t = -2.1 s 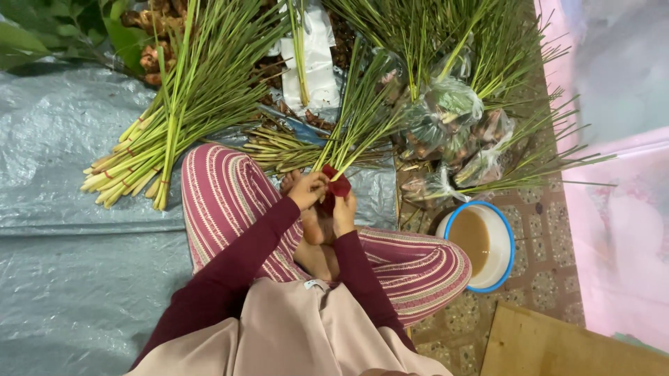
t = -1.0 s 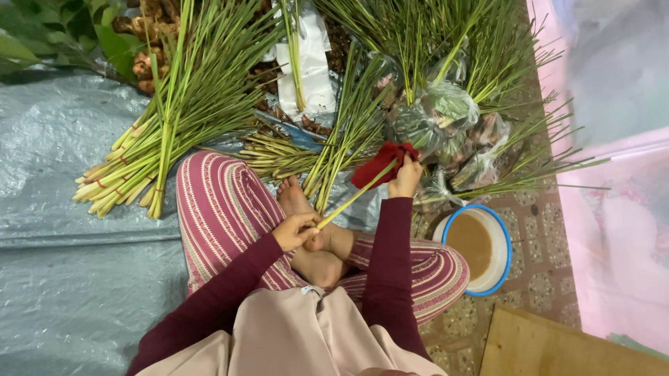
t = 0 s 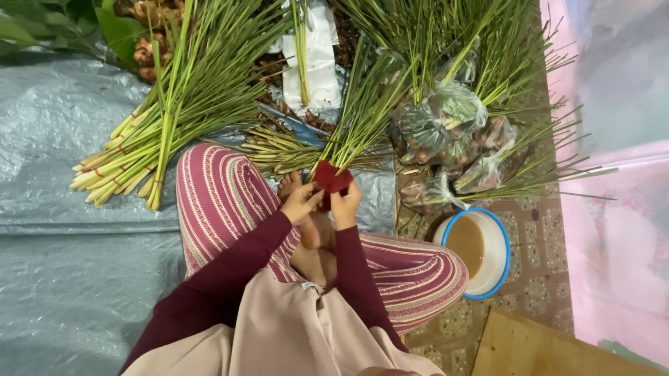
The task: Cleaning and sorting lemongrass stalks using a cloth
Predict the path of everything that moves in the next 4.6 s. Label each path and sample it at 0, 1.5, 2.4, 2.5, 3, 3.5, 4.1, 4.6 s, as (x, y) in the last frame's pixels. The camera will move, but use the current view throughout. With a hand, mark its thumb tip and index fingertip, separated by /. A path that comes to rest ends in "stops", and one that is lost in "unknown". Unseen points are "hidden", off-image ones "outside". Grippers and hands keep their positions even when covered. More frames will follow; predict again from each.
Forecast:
red cloth: (331, 180) (384, 180) (433, 169) (392, 173) (380, 176) (421, 178) (439, 177) (336, 187)
lemongrass stalk: (368, 137) (390, 169) (365, 147) (364, 153) (385, 156) (387, 167) (358, 144) (374, 151)
left hand: (324, 191)/(327, 190) (320, 213)/(324, 206) (322, 202)/(326, 206) (324, 205)/(327, 210) (324, 206)/(328, 205) (322, 210)/(327, 211) (312, 195)/(320, 190) (314, 201)/(316, 193)
right hand: (331, 178)/(334, 180) (399, 174)/(401, 170) (440, 167)/(431, 167) (395, 169)/(397, 167) (382, 172)/(377, 175) (436, 173)/(430, 174) (431, 174)/(438, 169) (340, 180)/(344, 179)

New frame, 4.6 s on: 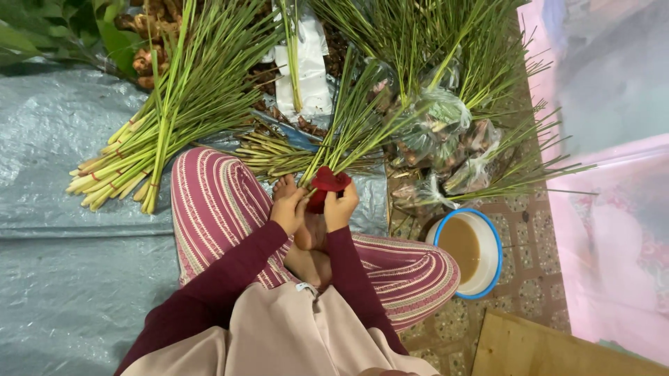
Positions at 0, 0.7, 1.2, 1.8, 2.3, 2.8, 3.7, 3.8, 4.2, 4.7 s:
red cloth: (327, 185) (340, 187) (382, 177) (433, 170) (428, 197) (362, 172) (393, 164) (406, 162) (449, 162) (319, 188)
lemongrass stalk: (364, 150) (367, 164) (376, 174) (386, 181) (363, 156) (375, 167) (383, 173) (383, 177) (363, 157) (357, 153)
left hand: (307, 201)/(309, 193) (312, 206)/(314, 199) (315, 210)/(319, 205) (311, 212)/(316, 204) (304, 202)/(307, 195) (308, 205)/(312, 198) (313, 210)/(318, 204) (314, 210)/(319, 204) (305, 204)/(310, 197) (310, 203)/(308, 196)
right hand: (331, 178)/(335, 177) (349, 174)/(348, 177) (390, 165)/(386, 166) (456, 159)/(452, 157) (450, 198)/(455, 194) (378, 163)/(378, 165) (411, 159)/(409, 157) (426, 156)/(424, 154) (475, 158)/(478, 158) (325, 186)/(325, 182)

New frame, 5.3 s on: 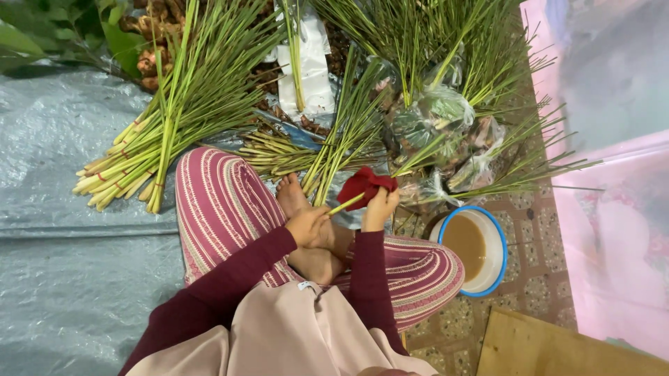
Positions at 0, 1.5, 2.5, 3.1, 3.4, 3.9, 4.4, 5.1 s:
red cloth: (365, 187) (320, 195) (322, 196) (361, 172) (328, 191) (341, 191) (332, 202) (302, 197)
lemongrass stalk: (395, 174) (349, 144) (347, 146) (381, 156) (355, 154) (370, 161) (366, 146) (282, 125)
left hand: (327, 222)/(332, 214) (321, 207)/(321, 207) (320, 204)/(320, 221) (322, 211)/(319, 223) (319, 204)/(317, 216) (323, 211)/(320, 222) (323, 194)/(310, 193) (298, 150)/(305, 157)
right hand: (382, 184)/(380, 179) (328, 193)/(325, 193) (328, 193)/(321, 196) (374, 163)/(368, 161) (331, 184)/(321, 188) (352, 179)/(342, 182) (346, 184)/(336, 194) (306, 187)/(301, 199)

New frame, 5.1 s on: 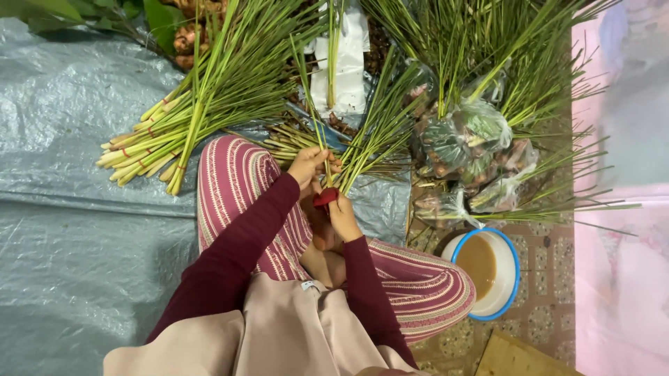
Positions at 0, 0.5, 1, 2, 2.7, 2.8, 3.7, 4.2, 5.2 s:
red cloth: (325, 198) (332, 198) (326, 197) (325, 208) (333, 206) (325, 203) (336, 214) (331, 210) (355, 218)
lemongrass stalk: (315, 121) (317, 130) (302, 123) (310, 129) (303, 131) (319, 136) (303, 134) (312, 131) (295, 134)
left hand: (328, 150)/(334, 157) (333, 161)/(338, 168) (322, 150)/(329, 157) (323, 153)/(327, 165) (320, 153)/(326, 166) (329, 164)/(333, 180) (315, 147)/(326, 162) (326, 161)/(327, 166) (306, 142)/(313, 153)
right hand: (331, 190)/(323, 200) (338, 190)/(329, 199) (332, 191)/(324, 200) (329, 198)/(320, 203) (340, 205)/(336, 209) (332, 199)/(326, 209) (344, 212)/(335, 209) (338, 209)/(332, 212) (366, 210)/(349, 212)

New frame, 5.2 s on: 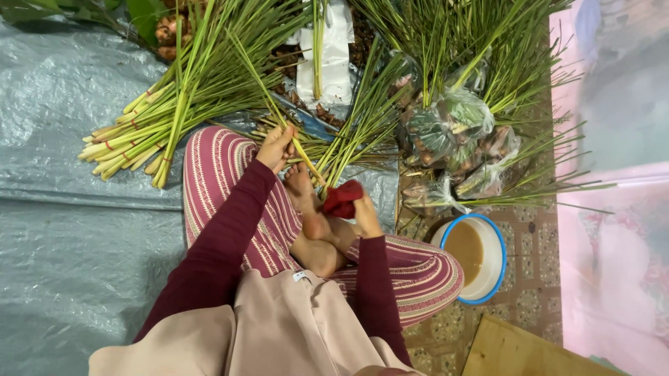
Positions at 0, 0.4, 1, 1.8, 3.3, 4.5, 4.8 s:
red cloth: (342, 200) (308, 173) (316, 195) (312, 199) (310, 190) (308, 185) (313, 198)
lemongrass stalk: (279, 117) (296, 120) (290, 119) (288, 117) (322, 138) (307, 121) (291, 114)
left hand: (291, 125)/(298, 136) (309, 145)/(311, 153) (303, 139)/(307, 148) (299, 136)/(303, 144) (322, 161)/(315, 163) (315, 152)/(308, 159) (306, 142)/(303, 149)
right hand: (353, 191)/(336, 193) (316, 169)/(307, 166) (322, 196)/(319, 198) (318, 199)/(316, 203) (317, 185)/(312, 188) (313, 184)/(311, 186) (316, 198)/(317, 202)

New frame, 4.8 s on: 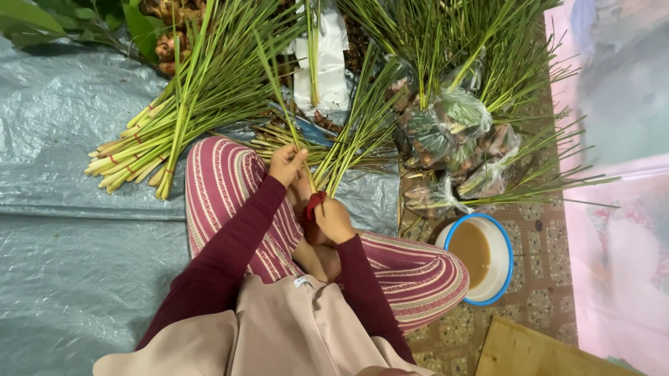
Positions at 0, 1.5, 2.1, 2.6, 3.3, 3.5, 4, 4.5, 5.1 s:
red cloth: (314, 205) (325, 197) (322, 204) (321, 205) (324, 199) (322, 199) (320, 214) (318, 203) (317, 212)
lemongrass stalk: (289, 123) (309, 136) (308, 135) (309, 138) (321, 138) (317, 139) (316, 144) (316, 139) (308, 136)
left hand: (305, 150)/(302, 157) (322, 165)/(323, 170) (320, 165)/(321, 170) (322, 167)/(323, 171) (327, 172)/(327, 179) (324, 171)/(325, 177) (322, 168)/(322, 174) (322, 167)/(323, 172) (316, 160)/(317, 166)
right hand: (317, 204)/(318, 209) (330, 194)/(326, 199) (331, 202)/(326, 206) (328, 202)/(323, 211) (326, 196)/(323, 203) (324, 194)/(321, 201) (318, 213)/(320, 216) (323, 197)/(320, 202) (320, 211)/(319, 213)

